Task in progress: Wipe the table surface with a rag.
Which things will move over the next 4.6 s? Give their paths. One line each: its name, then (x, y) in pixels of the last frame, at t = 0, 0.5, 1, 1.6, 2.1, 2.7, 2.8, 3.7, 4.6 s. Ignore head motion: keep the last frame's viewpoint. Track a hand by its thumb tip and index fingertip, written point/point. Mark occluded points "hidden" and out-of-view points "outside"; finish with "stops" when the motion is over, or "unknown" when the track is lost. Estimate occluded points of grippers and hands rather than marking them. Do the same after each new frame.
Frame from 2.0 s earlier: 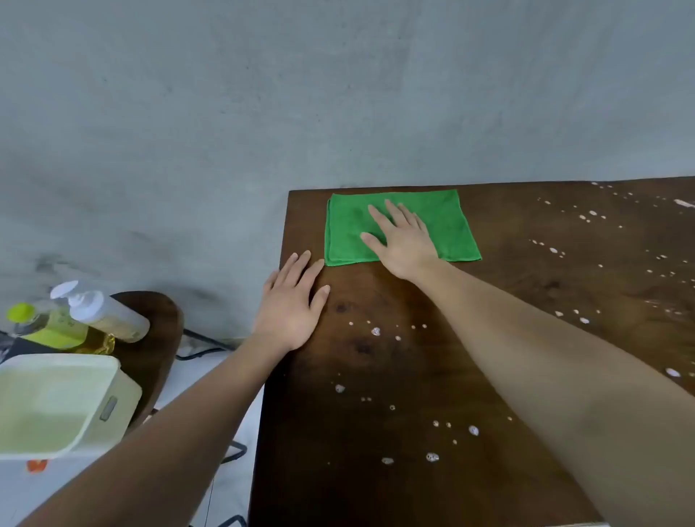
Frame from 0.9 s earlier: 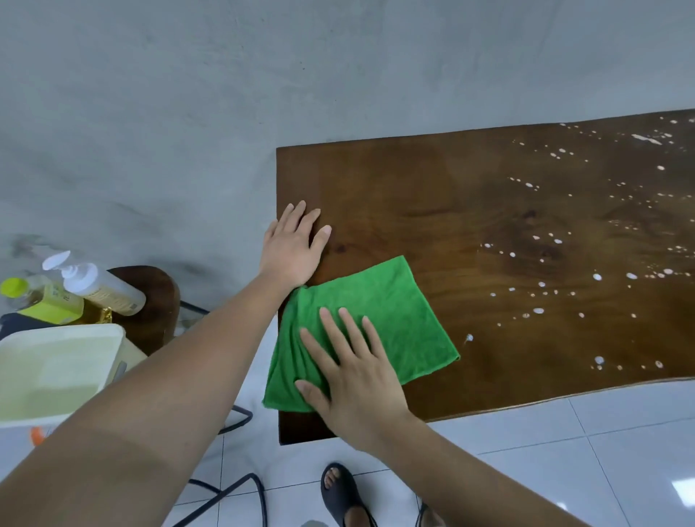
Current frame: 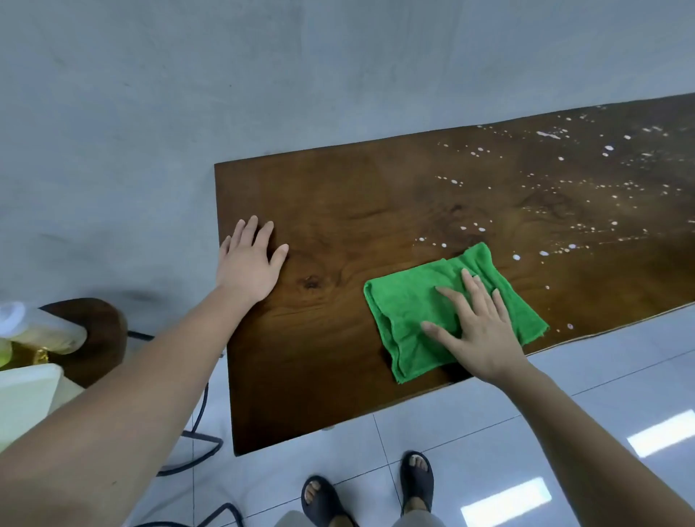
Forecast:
green rag: (447, 311) (394, 334) (494, 313) (480, 277) (447, 267) (575, 231) (582, 226) (425, 190) (507, 147)
left hand: (284, 241)/(268, 221) (332, 251)/(320, 230) (384, 253)/(367, 229) (385, 251)/(368, 228) (383, 251)/(369, 228) (432, 233)/(403, 213) (439, 228)/(408, 211) (434, 223)/(402, 207) (436, 221)/(405, 205)
right hand: (426, 321)/(440, 288) (342, 347)/(355, 300) (471, 322)/(474, 281) (434, 268)/(450, 239) (427, 269)/(417, 239) (555, 224)/(546, 198) (563, 216)/(555, 193) (404, 197)/(391, 178) (476, 140)/(485, 128)

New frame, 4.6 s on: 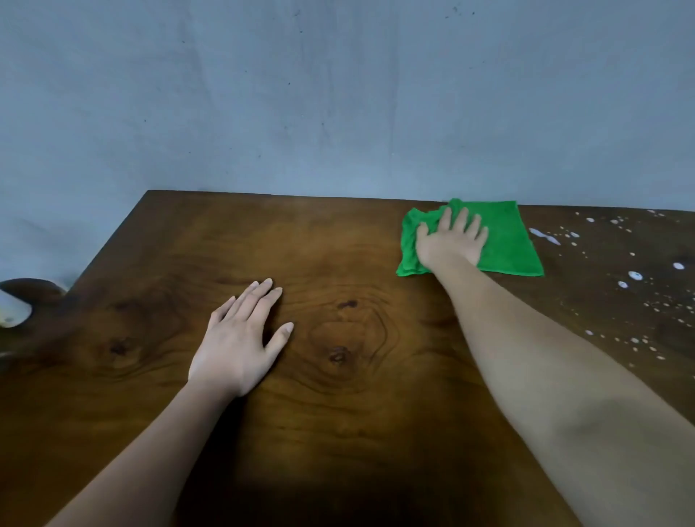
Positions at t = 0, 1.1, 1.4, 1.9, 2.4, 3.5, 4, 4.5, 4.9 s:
green rag: (470, 239) (517, 306) (464, 358) (478, 479) (574, 457) outside outside (656, 398) outside
left hand: (289, 317)/(279, 283) (289, 321)/(278, 285) (290, 322)/(278, 287) (291, 327)/(282, 291) (324, 358)/(315, 315) (587, 377)/(545, 334) (592, 378)/(545, 334) (588, 377)/(546, 335) (596, 379)/(544, 334)
right hand: (424, 222)/(451, 208) (489, 292)/(503, 267) (415, 343)/(435, 306) (453, 475)/(446, 412) (544, 440)/(550, 385) outside outside (638, 420)/(604, 366) outside

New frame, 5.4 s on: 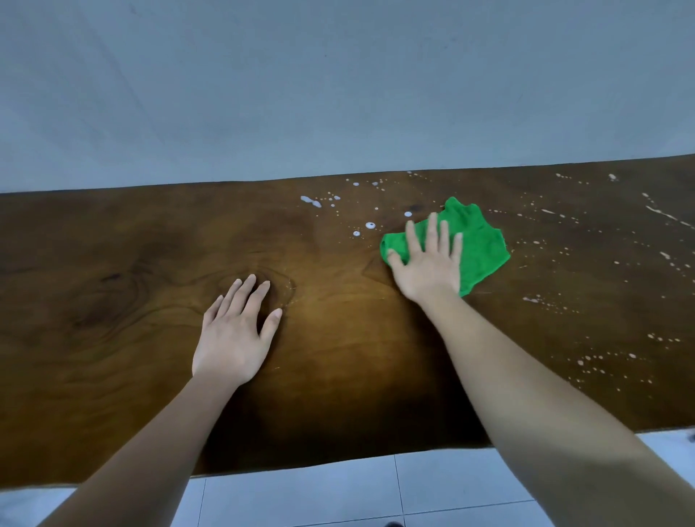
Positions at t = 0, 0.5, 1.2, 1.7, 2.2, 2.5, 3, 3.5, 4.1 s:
green rag: (446, 247) (372, 280) (424, 227) (328, 246) (428, 198) (340, 202) (336, 237) (412, 255) (255, 247)
left hand: (277, 305)/(264, 278) (279, 304)/(265, 277) (279, 303)/(265, 277) (279, 302)/(265, 277) (278, 303)/(265, 277) (278, 302)/(266, 277) (278, 302)/(265, 276) (276, 303)/(263, 278) (271, 299)/(235, 273)
right hand: (392, 246)/(413, 220) (318, 303)/(325, 263) (362, 220)/(380, 200) (293, 260)/(284, 236) (393, 190)/(409, 175) (289, 200)/(304, 182) (309, 246)/(301, 224) (366, 256)/(373, 230) (225, 257)/(202, 244)

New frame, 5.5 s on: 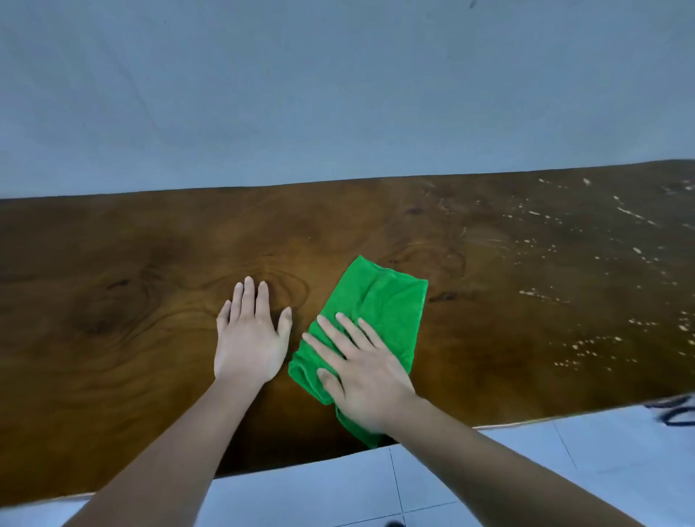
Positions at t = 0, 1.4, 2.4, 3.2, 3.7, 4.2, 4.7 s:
green rag: (365, 342) (536, 352) (665, 309) (515, 285) (635, 262) (538, 311) (470, 257)
left hand: (290, 302)/(263, 279) (462, 320)/(429, 298) (491, 320)/(450, 299) (478, 318)/(440, 299) (485, 318)/(442, 298) (481, 317)/(440, 298) (475, 317)/(438, 295)
right hand: (319, 365)/(308, 329) (513, 346)/(491, 311) (619, 292)/(612, 263) (495, 287)/(469, 262) (614, 246)/(602, 224) (510, 316)/(482, 288) (449, 256)/(427, 237)

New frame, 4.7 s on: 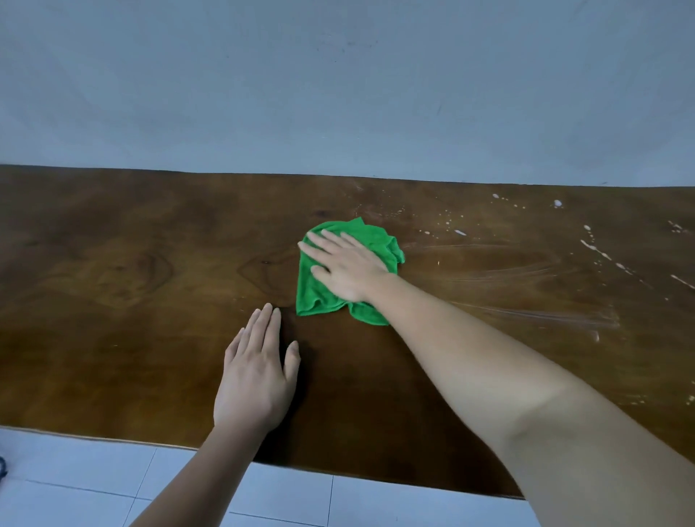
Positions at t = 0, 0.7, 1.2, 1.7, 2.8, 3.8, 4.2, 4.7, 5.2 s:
green rag: (347, 271) (525, 306) (345, 277) (417, 207) (380, 392) (651, 415) outside outside (564, 331)
left hand: (294, 336)/(276, 305) (297, 338)/(276, 307) (298, 337)/(276, 305) (298, 338)/(277, 307) (298, 339)/(285, 310) (512, 348)/(482, 314) (535, 350)/(495, 313) (536, 348)/(496, 313) (522, 346)/(486, 312)
right hand: (312, 265)/(303, 241) (470, 288)/(472, 257) (305, 276)/(294, 251) (384, 196)/(384, 178) (326, 411)/(320, 360) (613, 402)/(587, 351) outside (655, 379)/(644, 332) (537, 323)/(510, 291)

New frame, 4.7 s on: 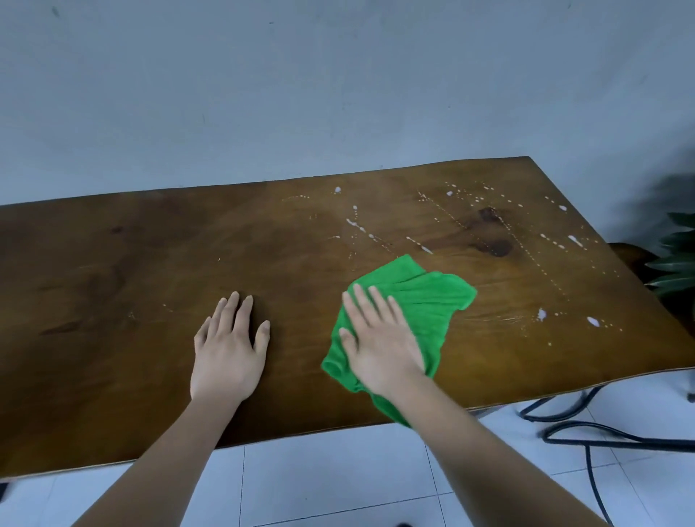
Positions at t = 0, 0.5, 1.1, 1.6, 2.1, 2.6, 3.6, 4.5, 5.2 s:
green rag: (394, 331) (312, 298) (484, 255) (325, 300) (330, 224) (401, 204) (362, 194) (325, 263) (268, 248)
left hand: (264, 317)/(249, 294) (259, 318)/(242, 294) (259, 317)/(241, 294) (259, 317)/(242, 293) (265, 313)/(243, 291) (273, 315)/(248, 290) (272, 313)/(249, 288) (271, 314)/(249, 289) (266, 300)/(250, 275)
right hand: (342, 323)/(350, 287) (278, 296)/(267, 273) (448, 237)/(458, 217) (279, 302)/(271, 274) (295, 221)/(292, 202) (358, 196)/(367, 179) (331, 190)/(330, 174) (290, 266)/(271, 248) (224, 228)/(231, 205)

